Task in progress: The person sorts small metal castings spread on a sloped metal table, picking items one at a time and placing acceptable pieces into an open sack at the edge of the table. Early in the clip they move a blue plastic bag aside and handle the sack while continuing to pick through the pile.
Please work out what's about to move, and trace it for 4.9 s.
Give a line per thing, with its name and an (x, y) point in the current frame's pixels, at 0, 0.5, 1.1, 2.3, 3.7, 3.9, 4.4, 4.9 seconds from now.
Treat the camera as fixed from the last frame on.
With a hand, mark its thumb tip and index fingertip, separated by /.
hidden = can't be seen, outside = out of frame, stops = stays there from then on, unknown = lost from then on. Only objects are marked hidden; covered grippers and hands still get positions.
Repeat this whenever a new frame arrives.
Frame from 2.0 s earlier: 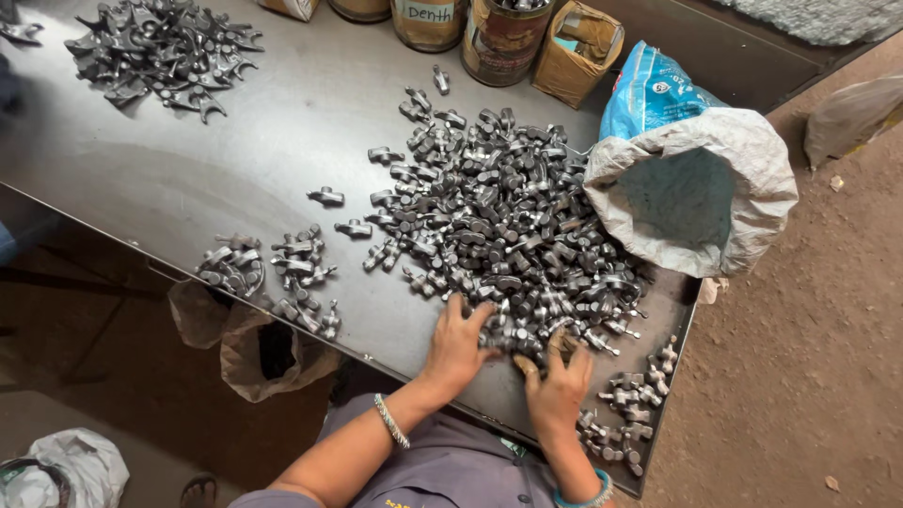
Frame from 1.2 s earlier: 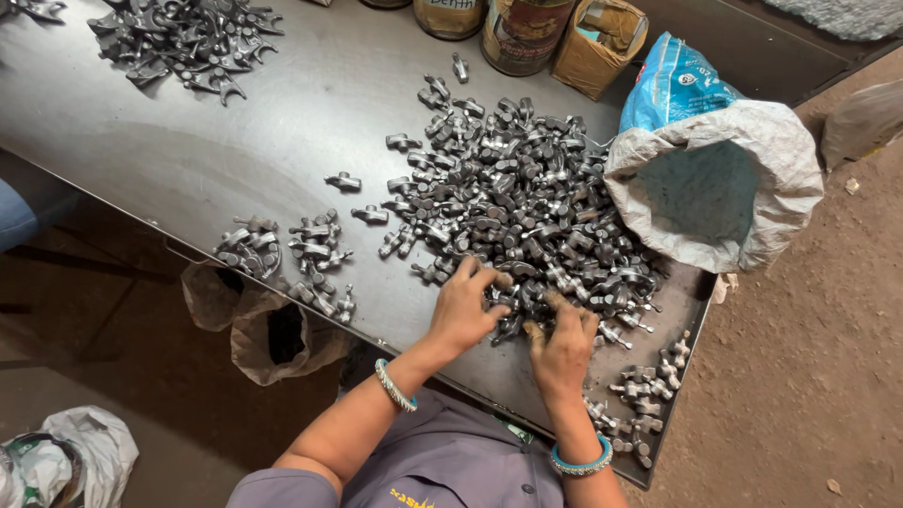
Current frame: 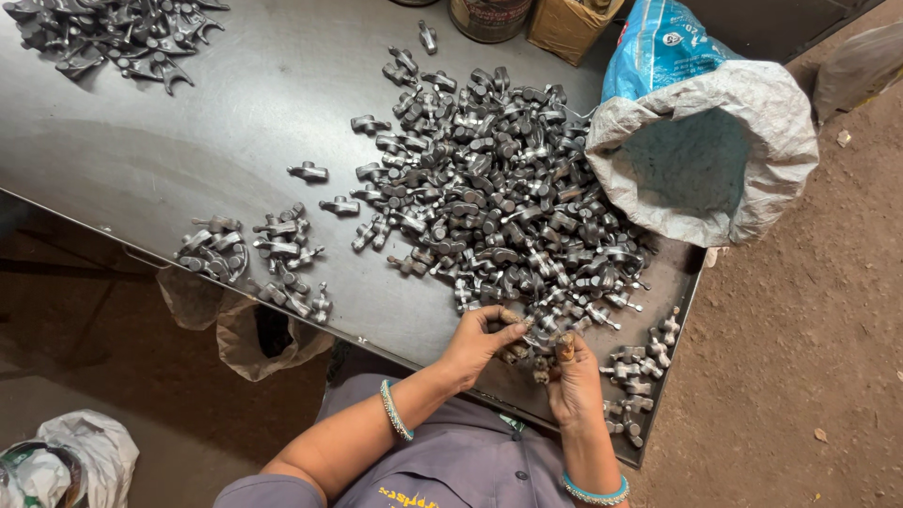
white and blue woven sack: (698, 141) (698, 141) (698, 141) (698, 141) (698, 141) (698, 141) (698, 141) (728, 86)
handful of small metal castings: (528, 343) (507, 356) (499, 343) (505, 334) (529, 347) (541, 345) (710, 115) (718, 95)
left hand: (522, 326)/(522, 325) (514, 317)/(522, 327) (511, 312)/(516, 321) (505, 305)/(513, 311) (519, 303)/(536, 324) (553, 308)/(562, 317) (773, 107)/(759, 111) (682, 150)/(679, 147)
right hand: (564, 336)/(555, 334) (543, 357)/(546, 355) (541, 378)/(566, 347) (554, 333)/(570, 316) (555, 337)/(551, 332) (584, 327)/(585, 318) (598, 264)/(633, 240) (598, 270)/(621, 249)

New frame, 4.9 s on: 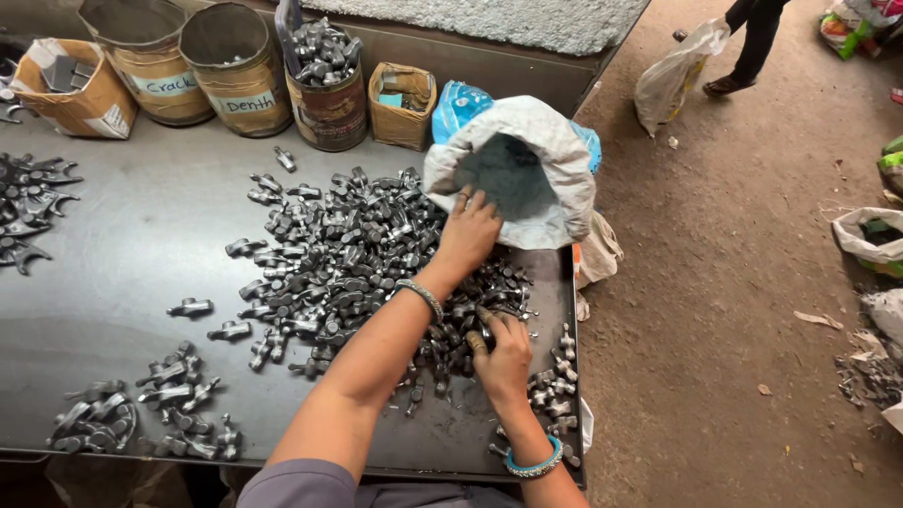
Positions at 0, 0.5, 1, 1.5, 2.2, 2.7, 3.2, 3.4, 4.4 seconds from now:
small metal casting: hidden hidden (436, 374) (456, 378) (463, 379) (618, 401) hidden hidden hidden
left hand: (497, 221)/(496, 219) (452, 349)/(463, 308) (415, 374)/(420, 367) (434, 367)/(437, 370) (445, 375)/(448, 371) (400, 322)/(392, 300) (395, 299)/(393, 292) (375, 304)/(370, 296) (400, 341)/(406, 361)
right hand: (471, 336)/(482, 312) (470, 386)/(482, 355) (439, 397)/(453, 365) (471, 379)/(470, 365) (475, 391)/(481, 370) (625, 388)/(643, 392) (622, 382)/(640, 397) (604, 349)/(618, 354) (439, 353)/(439, 343)

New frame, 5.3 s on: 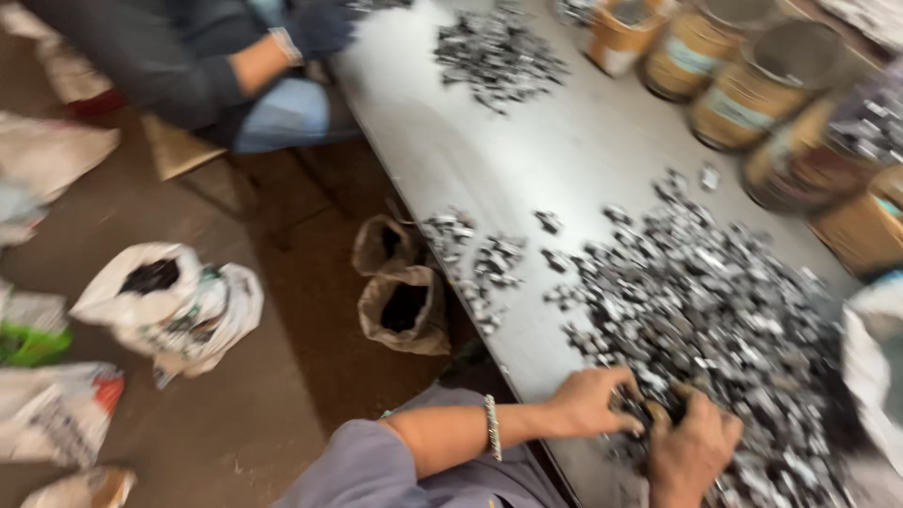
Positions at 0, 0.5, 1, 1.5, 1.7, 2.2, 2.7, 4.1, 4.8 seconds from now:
handful of small metal castings: (628, 409) (612, 450) (633, 493) (596, 437) (596, 428) (593, 460) (612, 506) outside (590, 490)
left hand: (641, 431)/(632, 395) (656, 436)/(650, 436) (669, 497)/(669, 488) (633, 409)/(635, 421) (629, 407)/(628, 412) (631, 445)/(629, 451) (635, 467)/(646, 504) (636, 497)/outside (632, 465)/(636, 485)
right hand: (653, 404)/(682, 385) (701, 495)/(739, 490) outside (674, 467)/(720, 470) (665, 445)/(708, 442) outside outside outside outside

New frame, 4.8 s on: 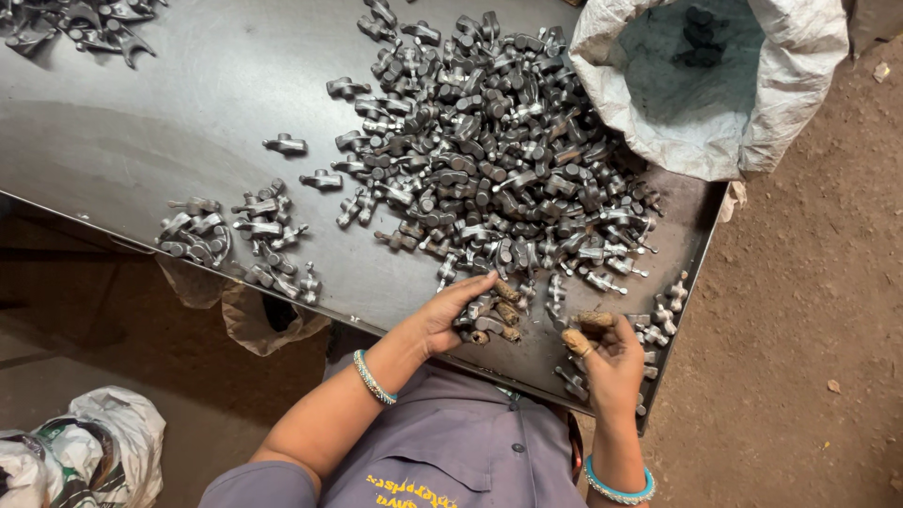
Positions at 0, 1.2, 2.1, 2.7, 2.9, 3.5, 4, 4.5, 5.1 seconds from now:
handful of small metal castings: (485, 316) (520, 341) (684, 19) stops
handful of small metal castings: hidden hidden hidden hidden hidden (560, 307) (484, 303) (511, 310) (509, 328)
small metal casting: hidden (563, 348) (693, 400) hidden hidden hidden hidden hidden hidden
left hand: (491, 276)/(505, 288) (522, 301)/(536, 316) (683, 139)/(694, 75) (600, 105)/(613, 95) (569, 172)/(601, 128) (509, 290)/(512, 274) (492, 287)/(491, 293) (530, 310)/(533, 290) (516, 290)/(528, 302)
right hand: (572, 334)/(586, 313) (582, 328)/(575, 326) (717, 383)/(718, 395) (679, 347)/(697, 343) (570, 315)/(578, 284) (577, 310)/(577, 294) (521, 275)/(529, 243) (584, 286)/(594, 266) (549, 310)/(566, 293)

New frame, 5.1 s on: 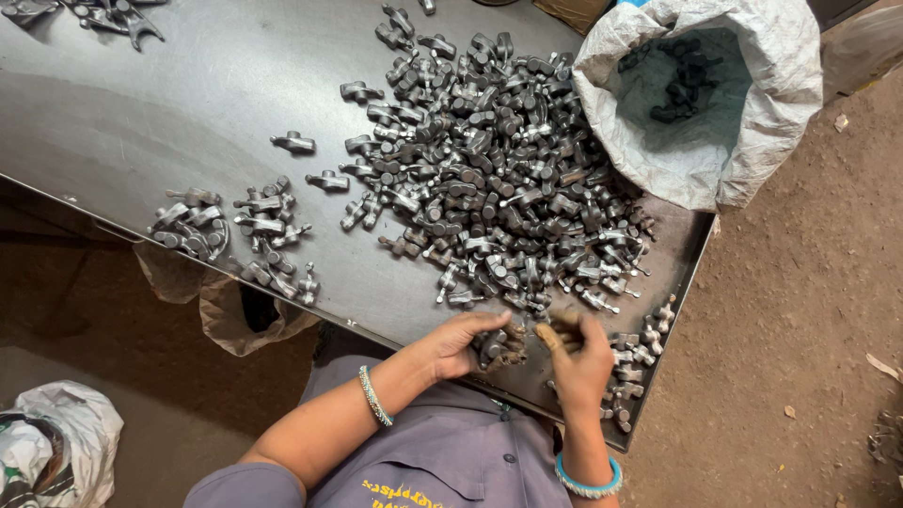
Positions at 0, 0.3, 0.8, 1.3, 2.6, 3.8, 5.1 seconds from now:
handful of small metal castings: (495, 347) (490, 342) (505, 346) (496, 336) (500, 335) (617, 245) (683, 78)
left hand: (504, 310)/(514, 322) (507, 332)/(516, 307) (528, 354)/(534, 316) (505, 302)/(516, 312) (501, 292)/(518, 306) (639, 199)/(646, 211) (521, 305)/(513, 307)
right hand: (535, 331)/(552, 315) (535, 316)/(563, 295) (584, 344)/(591, 323) (539, 334)/(557, 302) (592, 296)/(613, 282) (596, 312)/(609, 298) (554, 317)/(557, 300)

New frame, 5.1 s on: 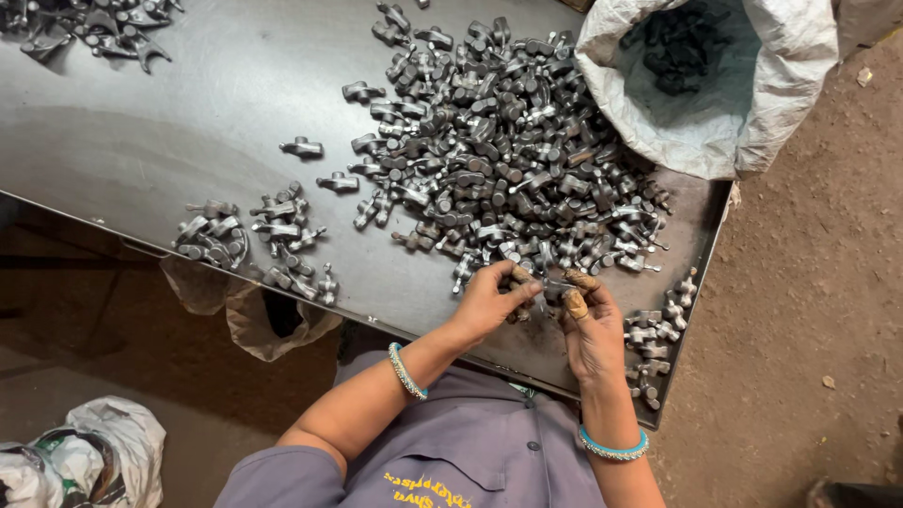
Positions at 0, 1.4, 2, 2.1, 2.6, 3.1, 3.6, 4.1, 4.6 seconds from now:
few small metal castings: (552, 291) (619, 284) (595, 303) (584, 301) (588, 302) (570, 304) (472, 290) (536, 309) (539, 325)
small metal casting: hidden hidden hidden hidden hidden hidden (570, 285) (585, 296) (585, 320)
left hand: (539, 287)/(531, 289) (530, 283)/(518, 244) (703, 415)/(724, 396) (740, 459)/(770, 441) (746, 465)/(783, 446) (545, 268)/(550, 281) (483, 284)/(486, 283) (565, 317)/(558, 297) (566, 321)/(556, 325)
right hand: (573, 296)/(575, 280) (582, 279)/(607, 264) (603, 313)/(602, 293) (595, 310)/(596, 290) (597, 314)/(603, 290) (601, 302)/(586, 289) (558, 273)/(571, 262) (601, 298)/(598, 277) (601, 318)/(608, 307)

